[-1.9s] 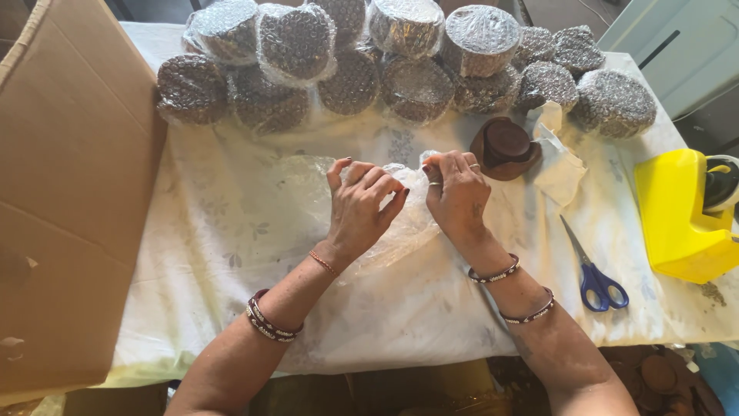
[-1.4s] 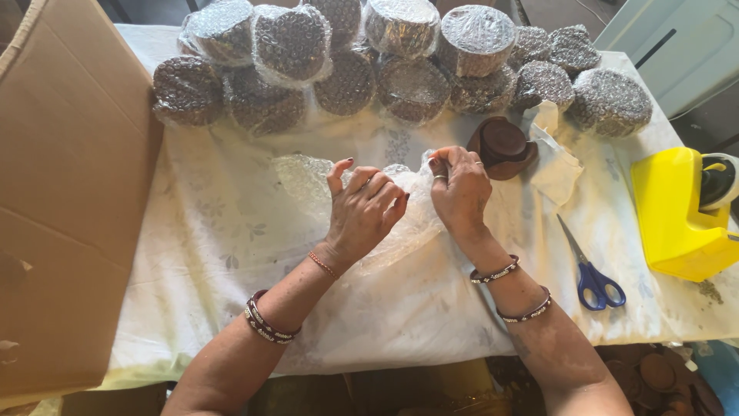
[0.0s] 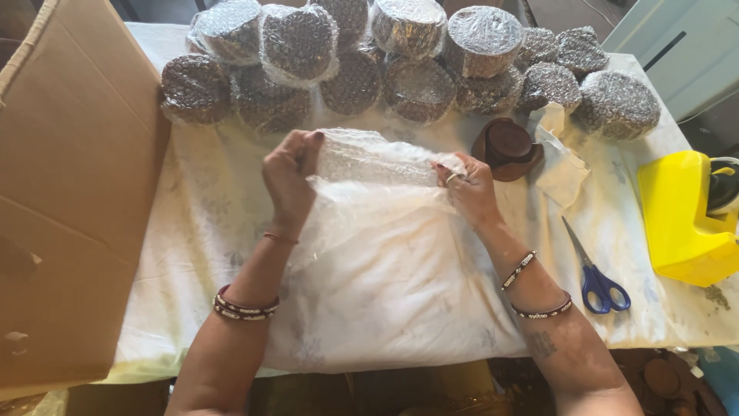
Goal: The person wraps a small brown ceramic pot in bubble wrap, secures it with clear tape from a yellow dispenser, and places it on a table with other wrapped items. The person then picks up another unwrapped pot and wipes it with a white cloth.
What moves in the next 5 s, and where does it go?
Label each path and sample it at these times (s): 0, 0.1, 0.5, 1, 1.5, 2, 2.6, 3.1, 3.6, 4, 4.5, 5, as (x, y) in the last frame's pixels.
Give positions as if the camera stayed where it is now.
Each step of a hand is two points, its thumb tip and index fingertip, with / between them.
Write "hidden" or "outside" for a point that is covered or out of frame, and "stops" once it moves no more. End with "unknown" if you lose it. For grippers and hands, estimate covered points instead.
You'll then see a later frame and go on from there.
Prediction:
clear bubble wrap sheet: (372, 196) (372, 191) (368, 206) (370, 212) (395, 219) (372, 171) (370, 184) (377, 236) (370, 229) (357, 235) (389, 200) (388, 212)
left hand: (320, 132)/(323, 143) (312, 130)/(314, 143) (361, 166)/(349, 154) (374, 183)/(370, 179) (399, 189)/(387, 181) (350, 158)/(340, 147) (297, 139)/(265, 112) (371, 181)/(367, 136) (393, 196)/(385, 179) (314, 135)/(318, 143) (312, 132)/(289, 118) (390, 243)/(380, 174)
right hand: (438, 167)/(434, 167) (434, 168)/(431, 169) (439, 182)/(432, 173) (392, 200)/(399, 179) (448, 152)/(441, 163) (383, 218)/(401, 174) (451, 179)/(441, 167) (428, 187)/(419, 205) (406, 191)/(412, 185) (397, 201)/(403, 201) (443, 162)/(453, 151) (394, 238)/(394, 179)

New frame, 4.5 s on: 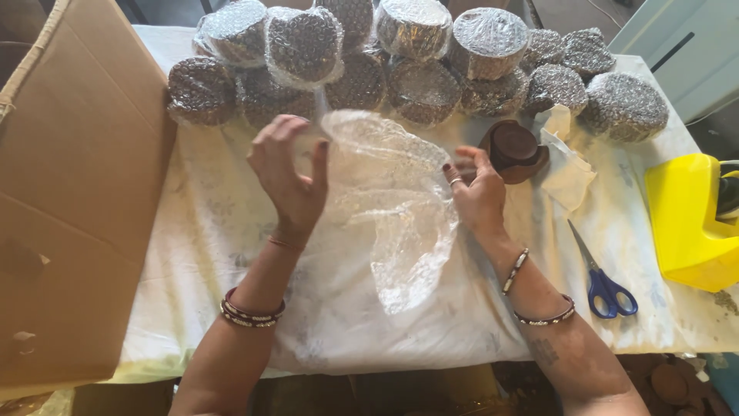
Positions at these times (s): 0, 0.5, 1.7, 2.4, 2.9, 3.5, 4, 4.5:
clear bubble wrap sheet: (393, 202) (391, 214) (374, 185) (388, 188) (388, 186) (387, 212) (392, 224) (392, 228)
left hand: (316, 134)/(294, 121) (394, 245)/(384, 176) (310, 150)/(296, 142) (375, 243)/(363, 170) (392, 211)/(384, 201) (383, 186)/(375, 181) (406, 218)/(382, 186) (402, 205)/(386, 195)
right hand: (447, 165)/(457, 153) (398, 240)/(398, 181) (444, 169)/(438, 157) (422, 230)/(429, 159) (417, 194)/(421, 165) (414, 196)/(412, 167) (421, 190)/(422, 183) (434, 175)/(438, 171)

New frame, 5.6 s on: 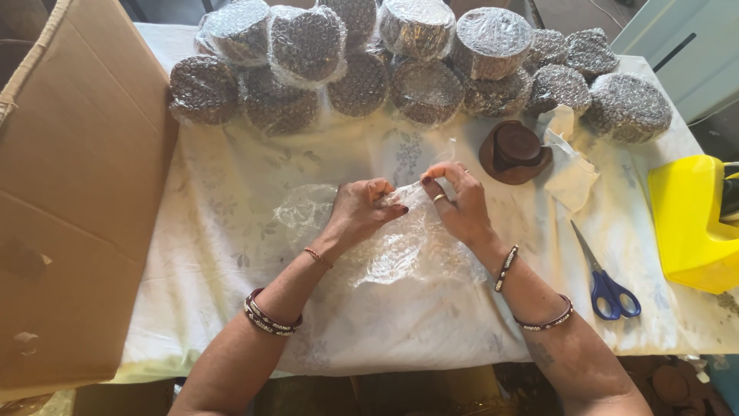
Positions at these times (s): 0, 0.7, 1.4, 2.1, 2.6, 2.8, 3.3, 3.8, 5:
clear bubble wrap sheet: (398, 231) (391, 226) (384, 202) (390, 206) (399, 206) (403, 206) (408, 207) (406, 207) (402, 213)
small brown ceramic pot: (515, 151) (515, 151) (515, 151) (515, 151) (515, 151) (515, 151) (515, 151) (521, 155) (473, 160)
left hand: (404, 210)/(393, 201) (406, 206)/(395, 197) (374, 164)/(361, 154) (357, 244)/(351, 168) (417, 243)/(415, 189) (417, 244)/(415, 190) (418, 245)/(416, 191) (417, 246)/(415, 192) (413, 222)/(412, 181)
right hand: (427, 181)/(429, 178) (413, 191)/(415, 186) (426, 180)/(434, 171) (434, 245)/(429, 166) (431, 243)/(429, 168) (442, 179)/(451, 156) (564, 131)/(569, 137) (549, 151)/(553, 157) (513, 141)/(500, 134)

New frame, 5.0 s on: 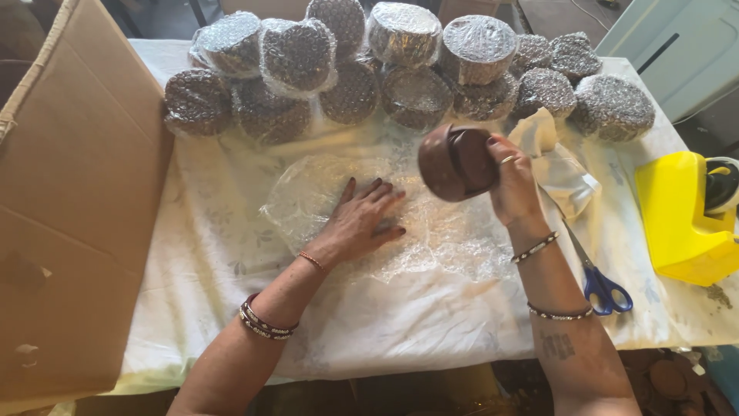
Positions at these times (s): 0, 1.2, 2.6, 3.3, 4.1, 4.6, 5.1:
clear bubble wrap sheet: (393, 217) (388, 197) (410, 197) (421, 193) (399, 195) (416, 185) (420, 190)
small brown ceramic pot: (458, 163) (449, 164) (415, 191) (418, 194) (418, 194) (416, 203) (418, 200)
left hand: (404, 226)/(401, 186) (411, 237)/(413, 201) (341, 169)/(319, 145) (318, 151)/(318, 155) (324, 152)/(325, 152) (401, 172)/(414, 154) (415, 199)/(428, 180)
right hand: (496, 143)/(484, 136) (452, 159)/(467, 143) (436, 181)/(432, 172) (515, 152)/(523, 155) (409, 196)/(412, 189) (397, 224)/(391, 210) (474, 159)/(475, 159)

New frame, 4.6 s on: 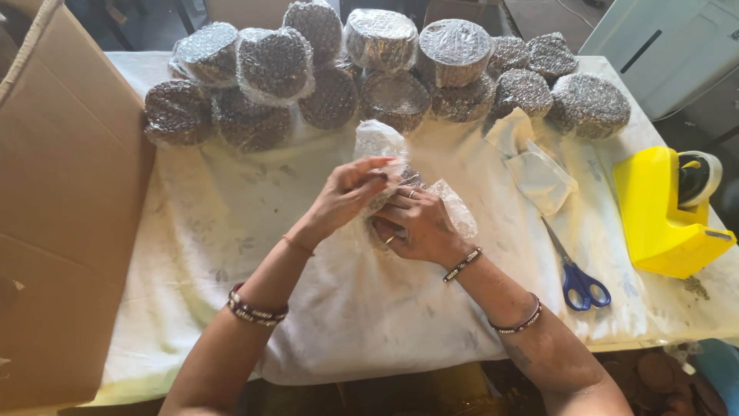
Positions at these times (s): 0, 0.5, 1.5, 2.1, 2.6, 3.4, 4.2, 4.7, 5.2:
clear bubble wrap sheet: (398, 187) (404, 192) (381, 196) (390, 189) (387, 190) (387, 184) (390, 189) (393, 191) (387, 193)
left hand: (382, 175)/(395, 157) (399, 201)/(411, 182) (336, 215)/(363, 199) (398, 201)/(394, 195) (395, 200)/(392, 193) (365, 143)/(361, 146) (396, 211)/(398, 184) (397, 208)/(400, 196) (393, 208)/(395, 197)
right hand: (381, 226)/(375, 212) (455, 161)/(456, 161) (415, 172)/(398, 188) (414, 169)/(401, 192) (421, 221)/(411, 207) (394, 226)/(398, 197) (400, 217)/(401, 194) (393, 229)/(410, 143) (399, 226)/(389, 182)

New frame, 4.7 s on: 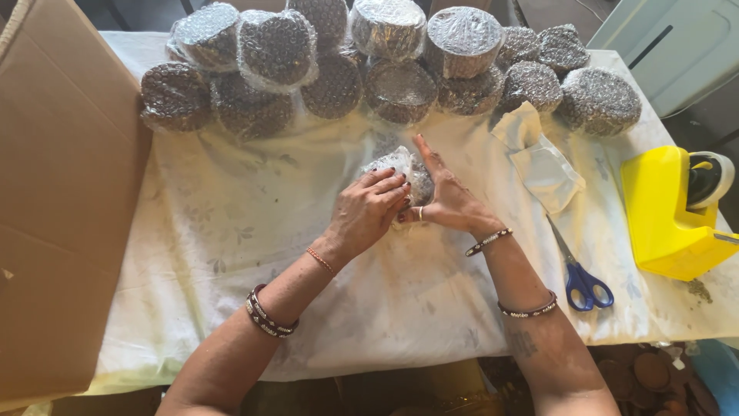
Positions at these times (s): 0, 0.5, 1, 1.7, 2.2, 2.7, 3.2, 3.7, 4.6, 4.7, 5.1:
clear bubble wrap sheet: (401, 183) (395, 185) (395, 185) (396, 185) (399, 187) (397, 186) (393, 187) (388, 183) (396, 160) (395, 166) (392, 180)
small brown ceramic pot: (401, 188) (395, 189) (395, 189) (396, 188) (399, 189) (397, 189) (393, 189) (388, 186) (396, 161) (395, 167) (392, 182)
left hand: (404, 201)/(408, 188) (401, 200)/(403, 188) (406, 217)/(407, 192) (404, 212)/(409, 199) (400, 210)/(374, 165) (402, 209)/(387, 175) (382, 198)/(382, 173) (381, 194)/(386, 180) (389, 196)/(396, 186) (384, 196)/(393, 183) (379, 198)/(388, 183)
right hand: (399, 221)/(420, 134) (405, 219)/(396, 173) (405, 215)/(397, 173) (413, 214)/(397, 177) (416, 207)/(398, 180) (410, 207)/(402, 170) (392, 198)/(410, 155) (390, 197)/(396, 179) (397, 198)/(410, 177) (396, 197)/(409, 177) (390, 198)/(420, 155)

